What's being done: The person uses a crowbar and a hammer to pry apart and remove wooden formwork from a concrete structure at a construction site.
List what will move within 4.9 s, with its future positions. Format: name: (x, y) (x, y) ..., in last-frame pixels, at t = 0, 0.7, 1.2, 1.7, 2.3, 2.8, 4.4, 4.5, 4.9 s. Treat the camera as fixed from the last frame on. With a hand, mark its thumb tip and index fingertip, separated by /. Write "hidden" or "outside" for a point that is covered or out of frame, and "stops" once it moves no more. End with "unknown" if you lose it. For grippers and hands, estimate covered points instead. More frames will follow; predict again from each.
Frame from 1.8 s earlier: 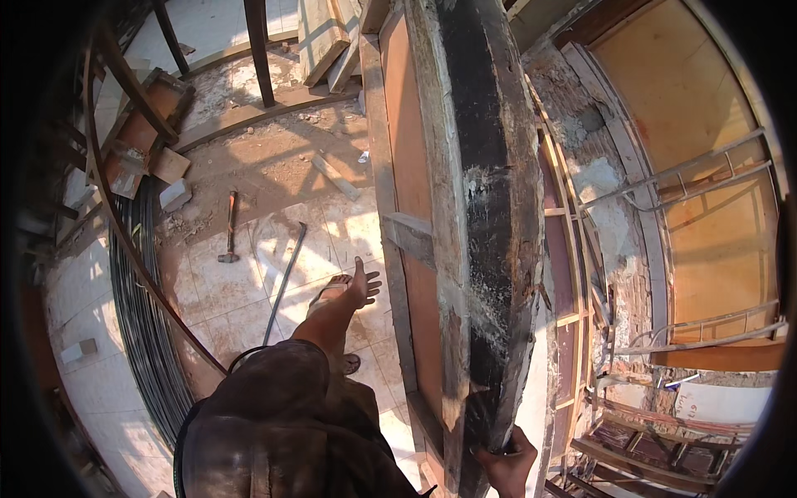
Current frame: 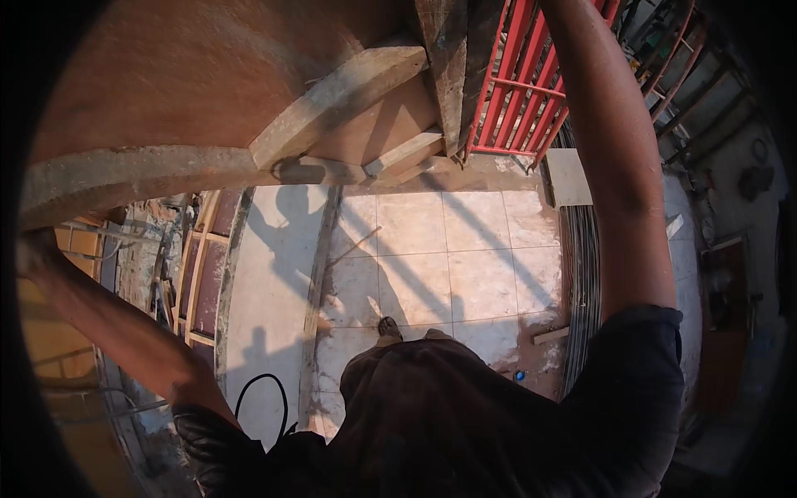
wood-framed orange plywood formwork panel: hidden hidden outside hidden hidden hidden hidden (359, 98) (295, 287)

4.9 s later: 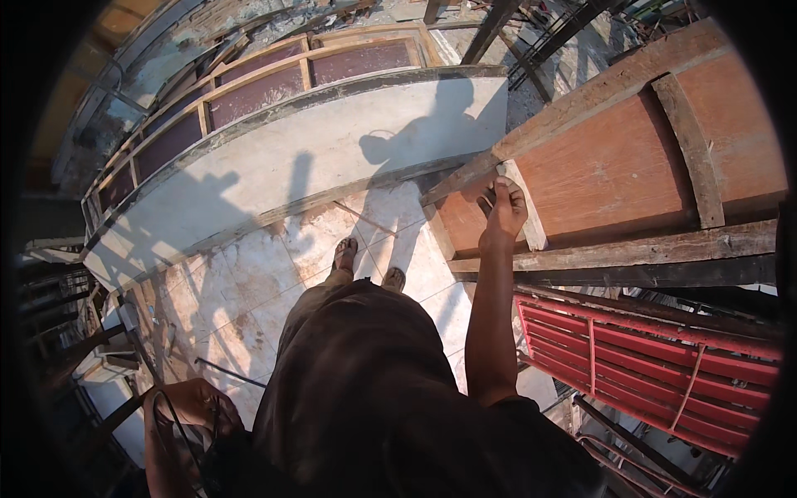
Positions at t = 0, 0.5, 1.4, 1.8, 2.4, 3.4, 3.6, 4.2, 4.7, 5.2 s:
long white-faced wooden formwork panel: (293, 162) (293, 162) (293, 162) (293, 162) (293, 162) (293, 162) (293, 162) (206, 209) (201, 207) (181, 243)
left hand: (229, 427)/(229, 422) outside outside (293, 448)/(295, 438) (203, 398)/(207, 396) (145, 362)/(150, 361) (150, 361)/(155, 362) (139, 344)/(144, 345) (143, 347)/(148, 348) (143, 322)/(149, 322)
right hand: (502, 185)/(501, 184) (385, 436)/(357, 435) outside (142, 485)/(151, 491) (151, 376)/(156, 373) (148, 223)/(156, 218) (160, 194)/(164, 180) (169, 186)/(168, 171) (167, 193)/(166, 180) (164, 225)/(162, 209)

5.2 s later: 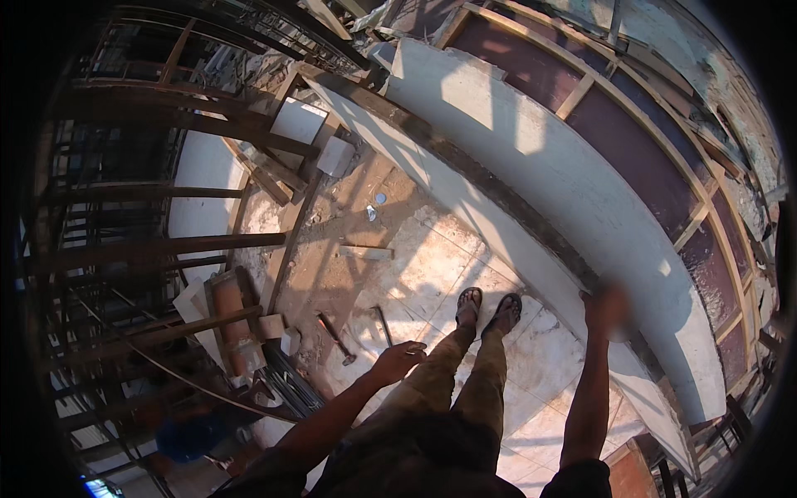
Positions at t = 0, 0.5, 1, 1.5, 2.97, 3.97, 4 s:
long white-faced wooden formwork panel: (523, 237) (525, 259) (511, 282) (510, 276) (502, 270) (439, 214) (439, 214)
left hand: (425, 354)/(426, 345) (467, 234)/(450, 239) (464, 251)/(437, 254) (470, 251)/(442, 255) (470, 251)/(435, 255) (381, 361)/(384, 360) (376, 361)/(380, 360)
right hand: (589, 298)/(611, 286) (562, 317)/(588, 313) (536, 349)/(560, 335) (541, 348)/(563, 329) (538, 349)/(557, 333) (497, 296)/(512, 280) (486, 296)/(501, 281)

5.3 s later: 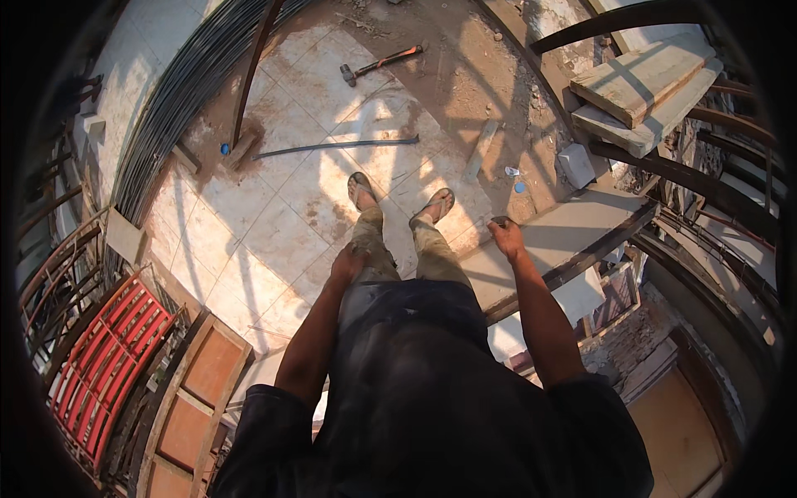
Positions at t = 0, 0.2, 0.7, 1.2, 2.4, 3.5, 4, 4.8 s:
blue steel crowbar: (336, 146) (336, 146) (337, 146) (343, 138) (706, 264) (623, 336) (623, 323) (476, 240)
left hand: (367, 251)/(354, 244) (363, 260)/(346, 246) (354, 252)/(335, 236) (350, 249)/(336, 234) (676, 321)/(654, 313) (605, 226)/(598, 220) (540, 177)/(526, 174) (472, 169)/(464, 156)
right hand: (487, 222)/(492, 223) (438, 202)/(443, 203) (381, 140)/(378, 149) (390, 133)/(391, 137) (588, 336)/(608, 328) (628, 342)/(618, 349) (623, 332)/(615, 338) (508, 288)/(496, 288)

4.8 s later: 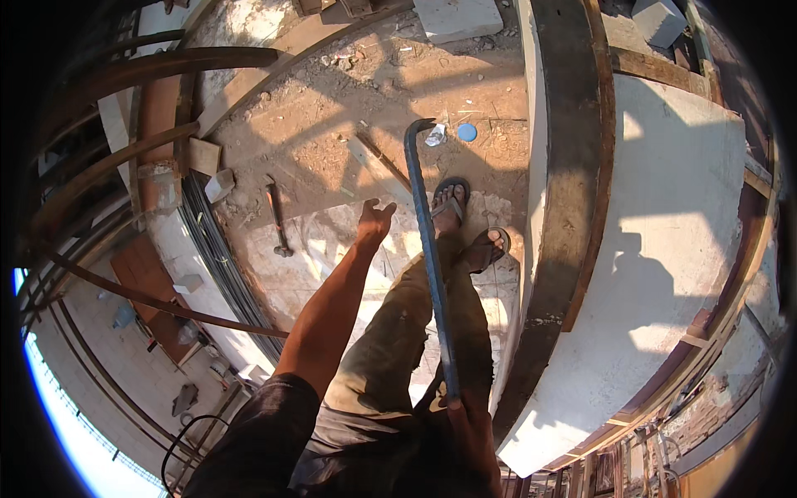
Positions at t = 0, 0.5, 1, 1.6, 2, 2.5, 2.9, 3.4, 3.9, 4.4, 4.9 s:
blue steel crowbar: (438, 305) (434, 248) (420, 274) outside hidden hidden hidden hidden hidden hidden hidden
short wooden plank: (380, 168) (391, 170) (370, 161) (327, 259) outside outside outside outside outside outside outside
left hand: (391, 208)/(378, 202) (406, 180)/(380, 186) (383, 179)/(364, 169) (293, 337)/(269, 206) (580, 27)/outside (577, 29)/outside (593, 28)/outside (577, 24)/outside (586, 29)/outside (569, 6)/outside (565, 11)/outside
right hand: (447, 402)/(446, 400) (444, 335)/(444, 342) (432, 368)/(427, 370) outside unknown

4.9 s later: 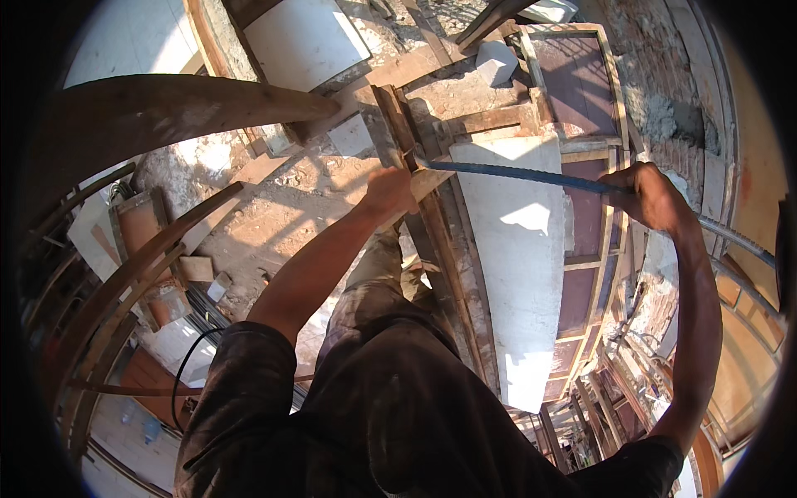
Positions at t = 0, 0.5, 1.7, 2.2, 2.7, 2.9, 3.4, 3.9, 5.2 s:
blue steel crowbar: (592, 186) (586, 195) (546, 270) (565, 253) (481, 305) (458, 309) (450, 318) (454, 373) (457, 373)
short wooden plank: (421, 186) (417, 186) (411, 183) (414, 178) (404, 172) (407, 170) (381, 142) (392, 167) (451, 311)
left hand: (409, 211)/(402, 191) (408, 212)/(398, 192) (405, 206)/(392, 186) (406, 202)/(391, 180) (394, 195)/(377, 167) (390, 193)/(377, 171) (366, 169)/(355, 143) (395, 194)/(371, 167) (428, 329)/(435, 305)
right hand: (613, 200)/(607, 184) (607, 212)/(604, 197) (553, 282)/(557, 271) (565, 269)/(568, 261) (480, 317)/(484, 304) (457, 318)/(462, 307) (450, 331)/(434, 328) (456, 371)/(441, 377) (452, 375)/(447, 384)

